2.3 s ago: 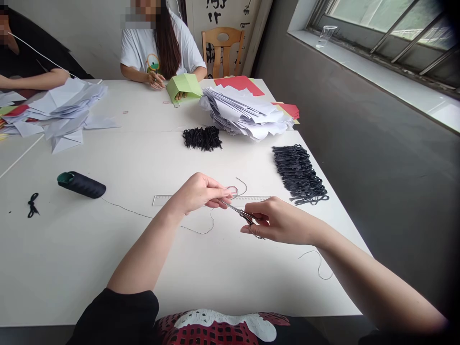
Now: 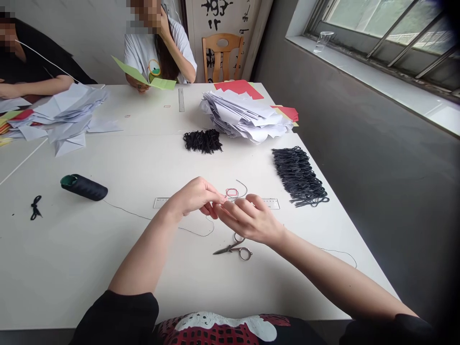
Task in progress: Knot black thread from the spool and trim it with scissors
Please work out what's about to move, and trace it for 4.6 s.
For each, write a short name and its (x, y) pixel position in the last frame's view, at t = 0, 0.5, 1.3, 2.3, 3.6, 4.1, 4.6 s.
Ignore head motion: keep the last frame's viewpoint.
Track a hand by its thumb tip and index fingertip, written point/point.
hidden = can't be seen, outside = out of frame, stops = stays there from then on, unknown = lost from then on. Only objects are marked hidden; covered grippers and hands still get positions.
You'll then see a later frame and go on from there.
black thread strand: (218, 204) (218, 198) (228, 175) (227, 175) (228, 176) stops
left hand: (226, 200)/(225, 210) (227, 180)/(224, 182) (228, 170)/(234, 180) (226, 171)/(224, 187) (228, 171)/(226, 189) (232, 175)/(231, 192) (233, 176)/(228, 193)
right hand: (225, 211)/(217, 212) (222, 198)/(219, 199) (226, 174)/(228, 177) (229, 172)/(228, 177) (230, 173)/(231, 179) (233, 171)/(234, 179) (232, 172)/(234, 181)

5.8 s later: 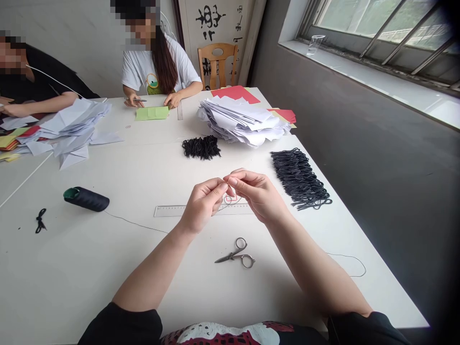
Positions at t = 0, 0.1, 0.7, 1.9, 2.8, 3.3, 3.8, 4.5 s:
black thread spool with green core: (87, 199) (87, 199) (87, 199) (87, 199) (65, 193) (42, 202) (97, 196) (106, 199)
black thread strand: (226, 182) (227, 183) (234, 173) (196, 182) (186, 195) (220, 170) (232, 218) (240, 209)
left hand: (227, 181)/(227, 197) (225, 180)/(222, 195) (220, 178)/(214, 191) (191, 180)/(184, 190) (58, 181)/(64, 194) (4, 191)/(43, 181) (114, 192)/(91, 191) (120, 194)/(101, 190)
right hand: (229, 179)/(227, 184) (235, 173)/(233, 179) (301, 136)/(302, 145) (198, 183)/(201, 188) (210, 184)/(213, 192) (354, 130)/(354, 136) (349, 140)/(334, 138) (267, 167)/(262, 177)

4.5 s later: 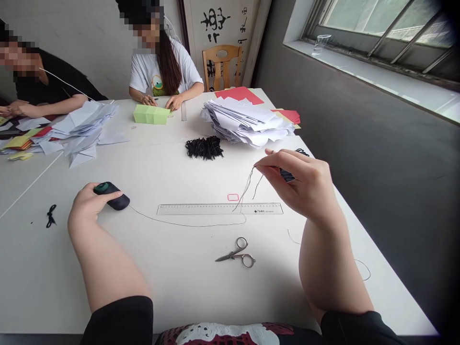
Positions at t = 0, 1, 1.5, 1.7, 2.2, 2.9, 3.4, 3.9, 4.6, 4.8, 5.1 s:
small metal scissors: (234, 254) (234, 254) (234, 254) (234, 254) (234, 254) (234, 254) (234, 254) (236, 257) (235, 223) stops
black thread strand: (239, 207) (225, 193) (232, 195) (224, 195) (230, 189) (234, 187) (225, 194) (225, 197) (226, 201) stops
left hand: (125, 192)/(108, 187) (231, 200)/(234, 197) (218, 185)/(225, 177) (233, 189)/(234, 191) (232, 197)/(230, 203) (231, 201)/(227, 207) (226, 194)/(223, 200) (226, 195)/(223, 200) (229, 200)/(225, 208) stops
right hand: (267, 166)/(261, 176) (248, 175)/(239, 184) (244, 177)/(234, 185) (238, 181)/(231, 190) (262, 155)/(257, 162) (270, 151)/(266, 155) (246, 213)/(246, 215) (251, 255)/(247, 259) (231, 243)/(252, 235) stops

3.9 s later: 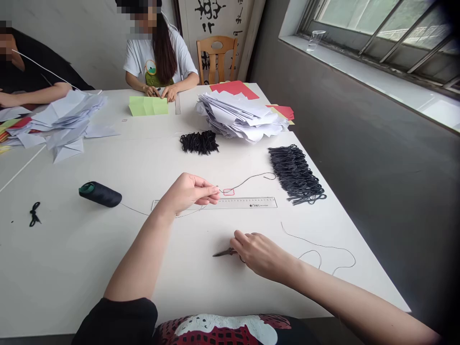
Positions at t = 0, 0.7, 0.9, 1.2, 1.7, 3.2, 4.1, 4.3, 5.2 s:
small metal scissors: (232, 250) (232, 217) (231, 216) (231, 216) (230, 225) (228, 240) stops
black thread strand: (221, 191) (222, 195) (222, 195) (223, 196) (221, 197) (216, 186) (223, 184) (224, 183) (229, 184)
left hand: (222, 189)/(219, 194) (226, 194)/(222, 202) (226, 195)/(222, 203) (226, 195)/(221, 203) (222, 192)/(218, 199) (203, 162)/(210, 172) (226, 179)/(222, 194) (227, 179)/(225, 189) (228, 178)/(229, 182)
right hand: (246, 247)/(242, 252) (228, 236)/(248, 228) (227, 234)/(247, 226) (227, 233)/(247, 228) (239, 233)/(235, 229) (221, 191)/(222, 198) (226, 181)/(226, 188) (228, 179)/(227, 186) (232, 180)/(230, 176)

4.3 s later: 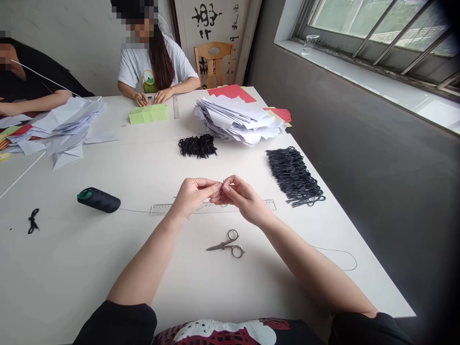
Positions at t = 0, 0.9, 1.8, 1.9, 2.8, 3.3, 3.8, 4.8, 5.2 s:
left hand: (224, 183)/(222, 193) (225, 183)/(226, 186) (231, 186)/(232, 191) (231, 186)/(233, 193) (228, 184)/(230, 193) (226, 181)/(230, 186) (230, 186)/(231, 197) (232, 188)/(231, 200) (231, 187)/(233, 197)
right hand: (224, 184)/(225, 190) (229, 184)/(227, 180) (228, 185)/(229, 189) (229, 185)/(230, 189) (234, 181)/(228, 179) (234, 184)/(232, 186) (231, 185)/(231, 189) (230, 189)/(232, 192) (233, 186)/(229, 190)

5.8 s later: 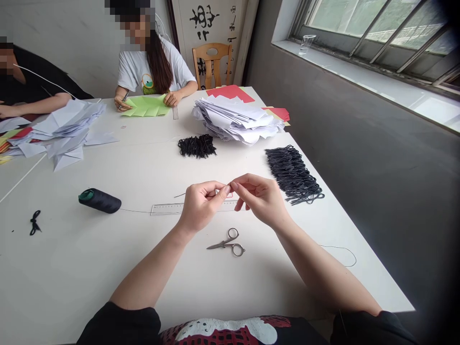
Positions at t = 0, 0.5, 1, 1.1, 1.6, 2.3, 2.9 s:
black thread strand: (229, 186) (229, 186) (228, 184) (227, 184) (227, 185) (227, 185) (207, 176)
left hand: (231, 188)/(229, 200) (232, 188)/(231, 199) (228, 184)/(231, 194) (228, 185)/(230, 195) (230, 186)/(229, 198) (231, 186)/(230, 198) (162, 177)/(160, 182)
right hand: (231, 185)/(230, 190) (230, 184)/(230, 191) (233, 181)/(223, 182) (229, 185)/(223, 184) (230, 185)/(230, 188) (230, 184)/(229, 188) (264, 159)/(269, 170)

